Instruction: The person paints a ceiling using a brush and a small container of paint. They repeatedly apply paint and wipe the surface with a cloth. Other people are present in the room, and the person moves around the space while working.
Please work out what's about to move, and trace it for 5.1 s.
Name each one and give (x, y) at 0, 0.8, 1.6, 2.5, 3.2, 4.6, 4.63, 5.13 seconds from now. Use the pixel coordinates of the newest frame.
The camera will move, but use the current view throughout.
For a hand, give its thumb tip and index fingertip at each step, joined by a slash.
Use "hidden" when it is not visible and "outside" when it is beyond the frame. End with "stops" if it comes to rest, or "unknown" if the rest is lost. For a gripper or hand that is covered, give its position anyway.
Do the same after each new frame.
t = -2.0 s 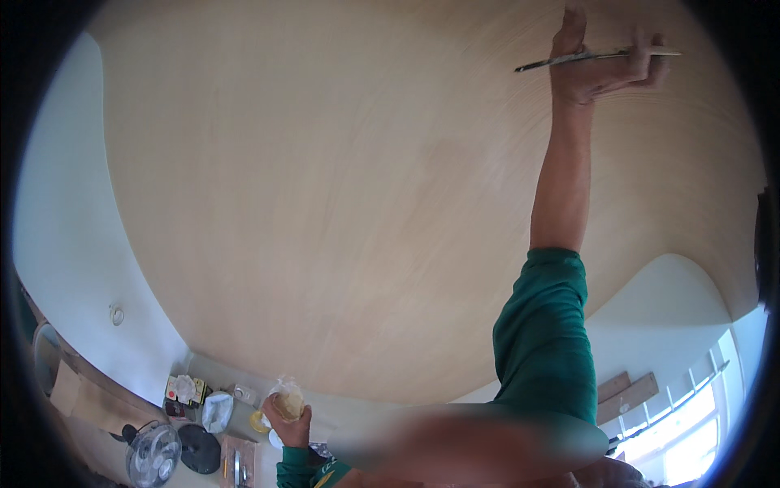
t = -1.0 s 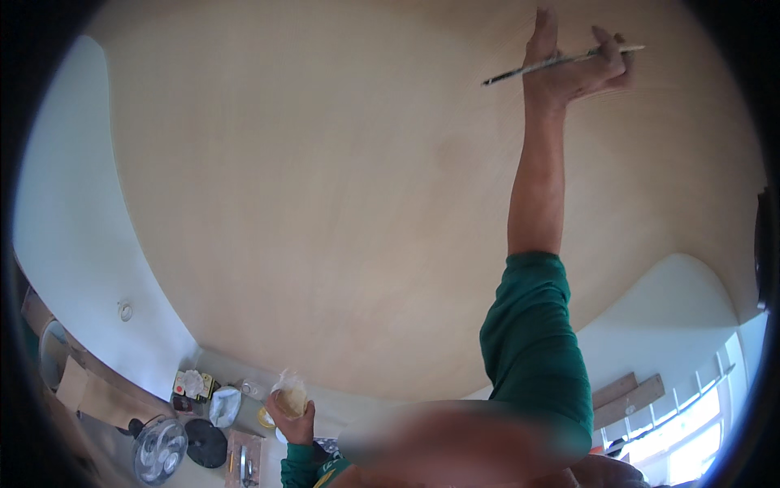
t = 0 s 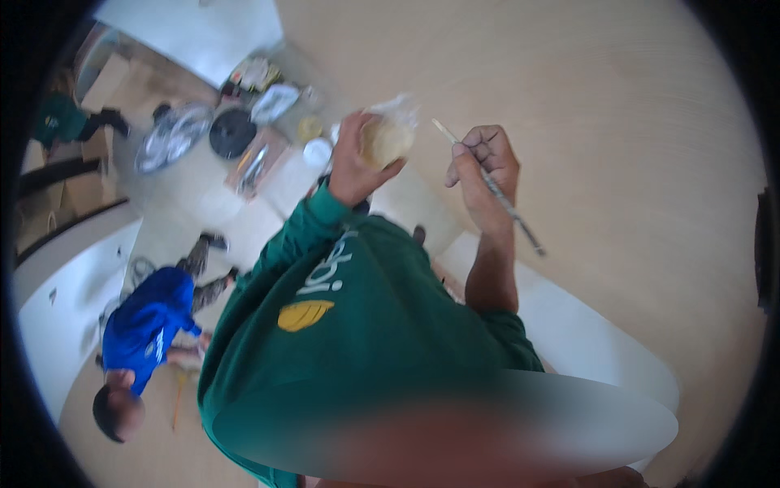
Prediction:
thin paintbrush: (490, 185) (340, 190) (342, 161) (352, 146) (325, 137) (332, 135) stops
small cup of beige paint: (386, 140) (372, 153) (371, 152) (385, 140) (365, 123) stops
white cloth rag: (400, 110) (386, 118) (407, 138) hidden hidden hidden hidden hidden
left hand: (395, 160)/(372, 119) (391, 173)/(369, 124) (382, 171)/(374, 129) (390, 162)/(390, 120) (373, 143)/(362, 102) stops
right hand: (449, 141)/(456, 137) (402, 167)/(401, 152) (400, 126)/(403, 110) unknown

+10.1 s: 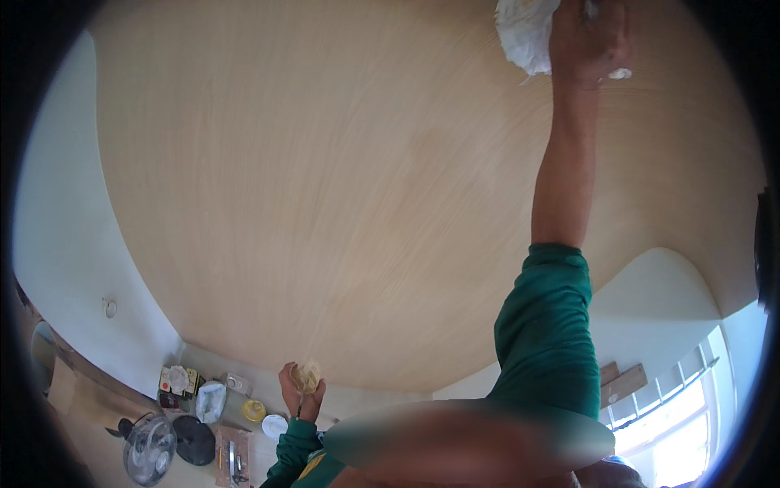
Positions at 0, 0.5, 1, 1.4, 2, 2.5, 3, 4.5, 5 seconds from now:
thin paintbrush: (301, 398) (300, 400) (302, 399) (360, 398) (391, 397) (427, 407) (464, 420) (433, 430) (428, 426)
small cup of beige paint: (307, 377) (305, 379) (312, 378) (373, 377) (414, 391) (441, 412) (475, 429) (438, 444) (432, 441)
white cloth rag: (526, 34) (432, 173) (376, 406) (410, 433) outside outside outside outside outside
left hand: (321, 381)/(294, 364) (321, 383)/(294, 365) (329, 381)/(304, 359) (387, 388)/(371, 358) (421, 406)/(421, 375) (438, 428)/(452, 400) (464, 443)/(488, 423) (427, 454)/(449, 447) (421, 451)/(443, 445)
right hand: outside (449, 131)/(456, 125) (379, 375)/(381, 386) (415, 416)/(421, 417) outside outside outside outside outside

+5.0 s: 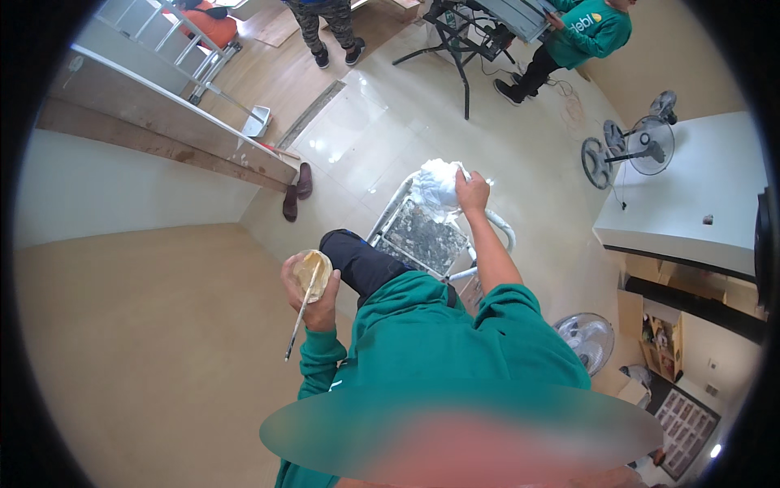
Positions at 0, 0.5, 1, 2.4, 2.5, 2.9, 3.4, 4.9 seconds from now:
thin paintbrush: (301, 311) (298, 309) (288, 273) (240, 179) (240, 175) (245, 176) (240, 186) (204, 230)
small cup of beige paint: (311, 276) (307, 272) (300, 239) (253, 155) (251, 153) (258, 154) (252, 164) (211, 206)
white cloth rag: (438, 188) (441, 187) (446, 188) (469, 204) (470, 205) (473, 208) (475, 208) (459, 179)
left hand: (338, 274)/(300, 255) (332, 273)/(293, 253) (323, 238)/(286, 216) (269, 158)/(247, 141) (267, 154)/(247, 138) (275, 158)/(254, 138) (267, 167)/(246, 151) (224, 206)/(205, 195)
right hand: (458, 169)/(467, 181) (467, 169)/(472, 178) (471, 171)/(472, 173) (483, 179)/(493, 189) (486, 177)/(498, 190) (484, 183)/(500, 193) (485, 186)/(497, 195) (484, 163)/(499, 176)

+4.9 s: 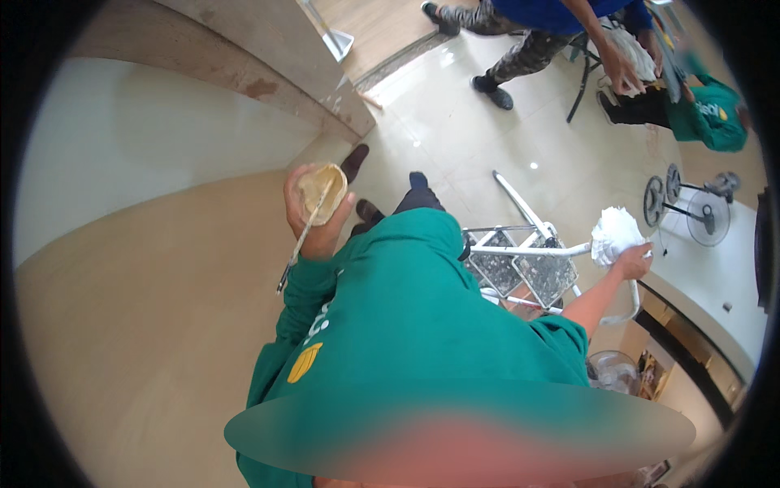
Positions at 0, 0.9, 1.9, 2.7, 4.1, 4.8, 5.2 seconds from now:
thin paintbrush: (303, 237) (293, 268) (433, 179) (582, 137) (677, 169) (713, 246) (704, 266)
small cup of beige paint: (322, 193) (311, 230) (479, 159) (593, 164) (665, 197) (693, 264) (688, 282)
white cloth rag: (615, 235) (610, 227) (608, 234) (618, 261) (599, 222) (609, 262) (637, 204)
paint-splattered white stepladder: (536, 268) (536, 268) (536, 260) (541, 286) (538, 266) (544, 245) (537, 253)
left hand: (350, 198)/(308, 167) (340, 239)/(302, 201) (489, 186)/(493, 134) (579, 184)/(608, 167) (653, 197)/(668, 212) (687, 263)/(691, 277) (682, 278)/(684, 295)
right hand: (650, 242)/(648, 251) (645, 232)/(642, 239) (642, 247)/(640, 248) (632, 292)/(631, 278) (614, 246)/(593, 253) (616, 243)/(613, 252) (628, 228)/(623, 240)

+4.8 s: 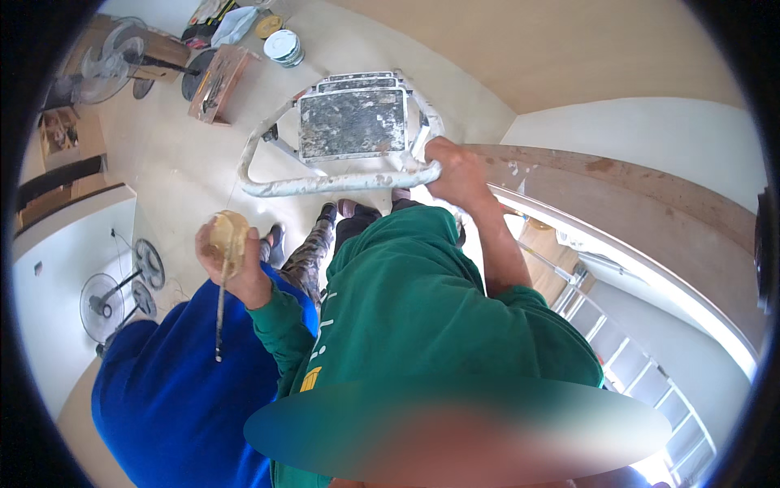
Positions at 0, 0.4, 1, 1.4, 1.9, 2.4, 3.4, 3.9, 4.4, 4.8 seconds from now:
thin paintbrush: (222, 300) (184, 264) (200, 260) (208, 247) (172, 182) (139, 166) (107, 198) (86, 206) (74, 215) (64, 234)
small cup of beige paint: (228, 242) (195, 214) (212, 229) (221, 215) (181, 156) (146, 145) (109, 178) (88, 186) (74, 194) (62, 217)
white cloth rag: (425, 149) (422, 223) (378, 237) (383, 232) (353, 186) hidden hidden hidden (210, 173) (169, 185)
paint-splattered white stepladder: (351, 126) (357, 115) (361, 105) (360, 105) (378, 103) (406, 109) stops
left hand: (250, 229)/(206, 225) (219, 207)/(182, 192) (235, 228)/(202, 206) (243, 215)/(208, 196) (200, 159)/(170, 140) (159, 152)/(138, 133) (116, 182)/(106, 165) (94, 185)/(84, 176) (78, 193)/(70, 187) (65, 216)/(58, 211)
right hand: (427, 172)/(428, 161) (412, 194)/(414, 179) (359, 180)/(376, 158) (363, 181)/(376, 156) (364, 172)/(386, 161) (381, 163)/(393, 168) (336, 164)/(362, 177) (238, 182)/(256, 179) (205, 169)/(219, 162) (159, 170)/(175, 169)

